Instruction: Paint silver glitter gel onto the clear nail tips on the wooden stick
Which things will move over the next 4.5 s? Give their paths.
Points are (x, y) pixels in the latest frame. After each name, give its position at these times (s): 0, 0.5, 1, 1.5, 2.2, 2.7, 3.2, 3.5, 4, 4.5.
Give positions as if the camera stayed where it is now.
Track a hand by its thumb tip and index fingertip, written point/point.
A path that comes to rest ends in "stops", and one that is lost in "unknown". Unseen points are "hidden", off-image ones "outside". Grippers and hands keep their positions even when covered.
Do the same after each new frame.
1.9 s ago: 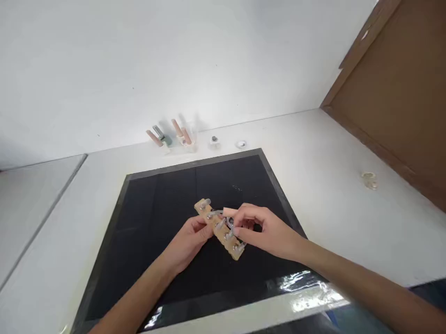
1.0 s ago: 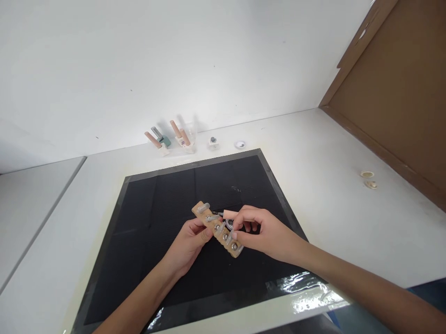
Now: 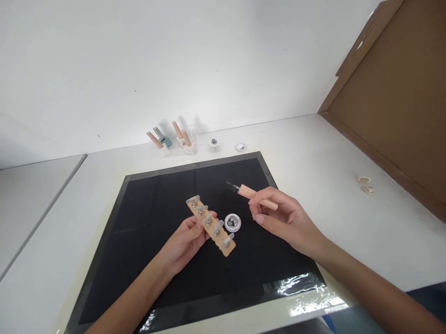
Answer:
wooden stick with clear nail tips: (210, 225) (214, 237) (216, 244) (216, 244) (216, 245) (218, 244) (220, 246) (219, 247) (212, 229) (203, 219)
peach-handled gel brush: (254, 196) (258, 221) (247, 232) (247, 234) (249, 240) (264, 227) (258, 243) (260, 230) (256, 190) (244, 202)
left hand: (205, 223)/(215, 215) (206, 226)/(220, 222) (209, 231)/(224, 229) (209, 233)/(223, 230) (209, 230)/(223, 229) (209, 237)/(223, 230) (215, 253)/(224, 237) (215, 254)/(222, 238) (206, 231)/(214, 219) (200, 223)/(200, 209)
right hand: (254, 216)/(252, 211) (275, 214)/(250, 215) (255, 232)/(235, 231) (255, 234)/(237, 234) (256, 245)/(237, 244) (273, 225)/(257, 232) (262, 239)/(252, 250) (262, 221)/(254, 234) (263, 190)/(248, 188) (238, 235)/(234, 199)

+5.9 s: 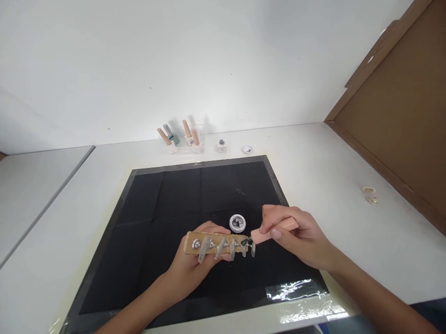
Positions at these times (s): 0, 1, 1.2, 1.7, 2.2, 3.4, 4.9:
wooden stick with clear nail tips: (217, 244) (218, 244) (218, 243) (207, 219) (206, 215) (213, 218) (215, 221)
peach-handled gel brush: (270, 232) (270, 228) (275, 225) (268, 204) (254, 216) (265, 197) (256, 223)
left hand: (229, 249)/(234, 240) (230, 249)/(233, 240) (230, 249)/(233, 242) (212, 220)/(217, 213) (213, 221)/(217, 208) (216, 219)/(225, 212) (216, 225)/(227, 214)
right hand: (267, 229)/(260, 239) (264, 226)/(261, 234) (269, 218)/(266, 231) (262, 198)/(259, 213) (245, 216)/(242, 221) (262, 196)/(253, 198) (252, 221)/(260, 233)

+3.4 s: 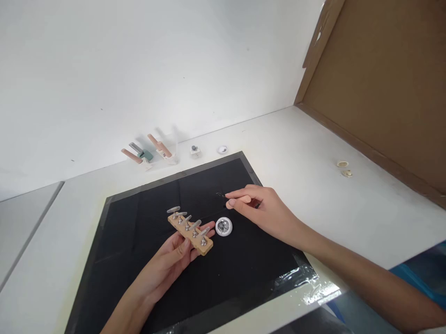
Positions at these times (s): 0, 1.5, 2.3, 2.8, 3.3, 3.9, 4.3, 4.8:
peach-handled gel brush: (236, 199) (234, 227) (235, 227) (236, 228) (237, 227) (236, 227) (239, 205) (232, 227)
left hand: (191, 233)/(203, 222) (192, 240)/(204, 225) (193, 239)/(205, 224) (192, 239)/(205, 224) (192, 240)/(205, 225) (193, 240)/(205, 225) (193, 236)/(203, 223) (194, 244)/(198, 228)
right hand: (231, 199)/(225, 203) (229, 226)/(240, 237) (228, 226)/(236, 235) (231, 227)/(236, 236) (234, 227)/(238, 236) (231, 225)/(241, 236) (234, 207)/(235, 211) (223, 227)/(231, 232)

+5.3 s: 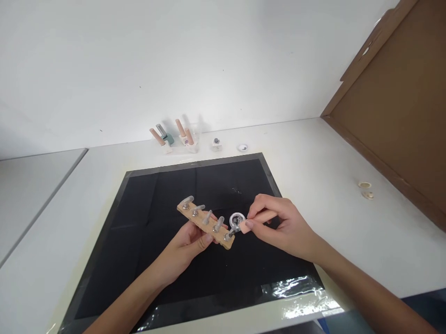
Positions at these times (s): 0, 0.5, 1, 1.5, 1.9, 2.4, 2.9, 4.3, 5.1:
peach-handled gel brush: (255, 221) (258, 220) (259, 219) (259, 222) (259, 222) (256, 229) (259, 219) (254, 222) (263, 209)
right hand: (246, 222)/(250, 228) (248, 221)/(252, 226) (251, 220)/(255, 227) (249, 225)/(255, 230) (249, 225)/(255, 230) (247, 230)/(254, 235) (250, 219)/(257, 226) (243, 225)/(252, 227) (252, 209)/(258, 213)

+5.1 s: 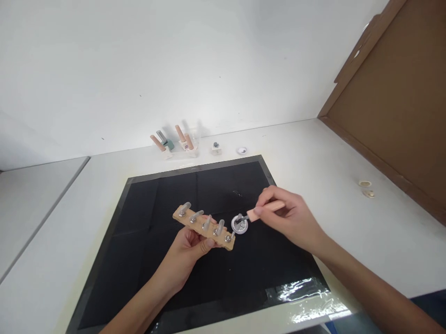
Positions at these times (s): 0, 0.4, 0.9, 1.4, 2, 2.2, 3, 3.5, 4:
peach-handled gel brush: (263, 211) (259, 213) (260, 214) (252, 218) (253, 219) (253, 220) (253, 222) (247, 230) (256, 218)
left hand: (218, 236)/(215, 224) (216, 232)/(215, 224) (214, 231)/(213, 221) (215, 231)/(213, 220) (214, 233)/(212, 222) (216, 235)/(211, 223) (220, 247)/(216, 224) (223, 253)/(214, 231) (217, 249)/(212, 229)
right hand: (252, 211)/(259, 215) (250, 213)/(254, 218) (251, 213)/(257, 219) (242, 217)/(249, 222) (246, 215)/(253, 223) (245, 216)/(252, 223) (242, 217)/(252, 225) (238, 223)/(247, 232) (248, 208)/(255, 218)

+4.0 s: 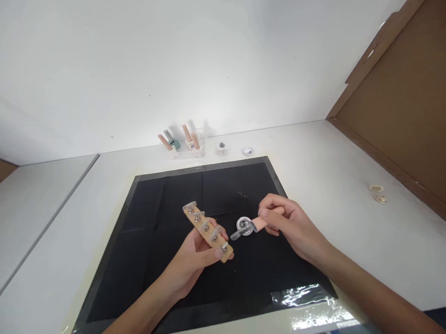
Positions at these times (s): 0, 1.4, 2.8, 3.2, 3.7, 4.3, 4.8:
peach-handled gel brush: (264, 221) (274, 268) (262, 268) (260, 267) (261, 262) (265, 267) (263, 268)
left hand: (224, 250)/(218, 230) (231, 264)/(221, 238) (233, 265)/(225, 238) (234, 262)/(225, 239) (229, 261)/(225, 235) (230, 260)/(224, 237) (232, 266)/(225, 240)
right hand: (256, 210)/(263, 220) (241, 236)/(267, 260) (232, 249)/(235, 260) (230, 249)/(235, 258) (234, 238)/(231, 249) (242, 252)/(232, 255) (240, 255)/(232, 262)

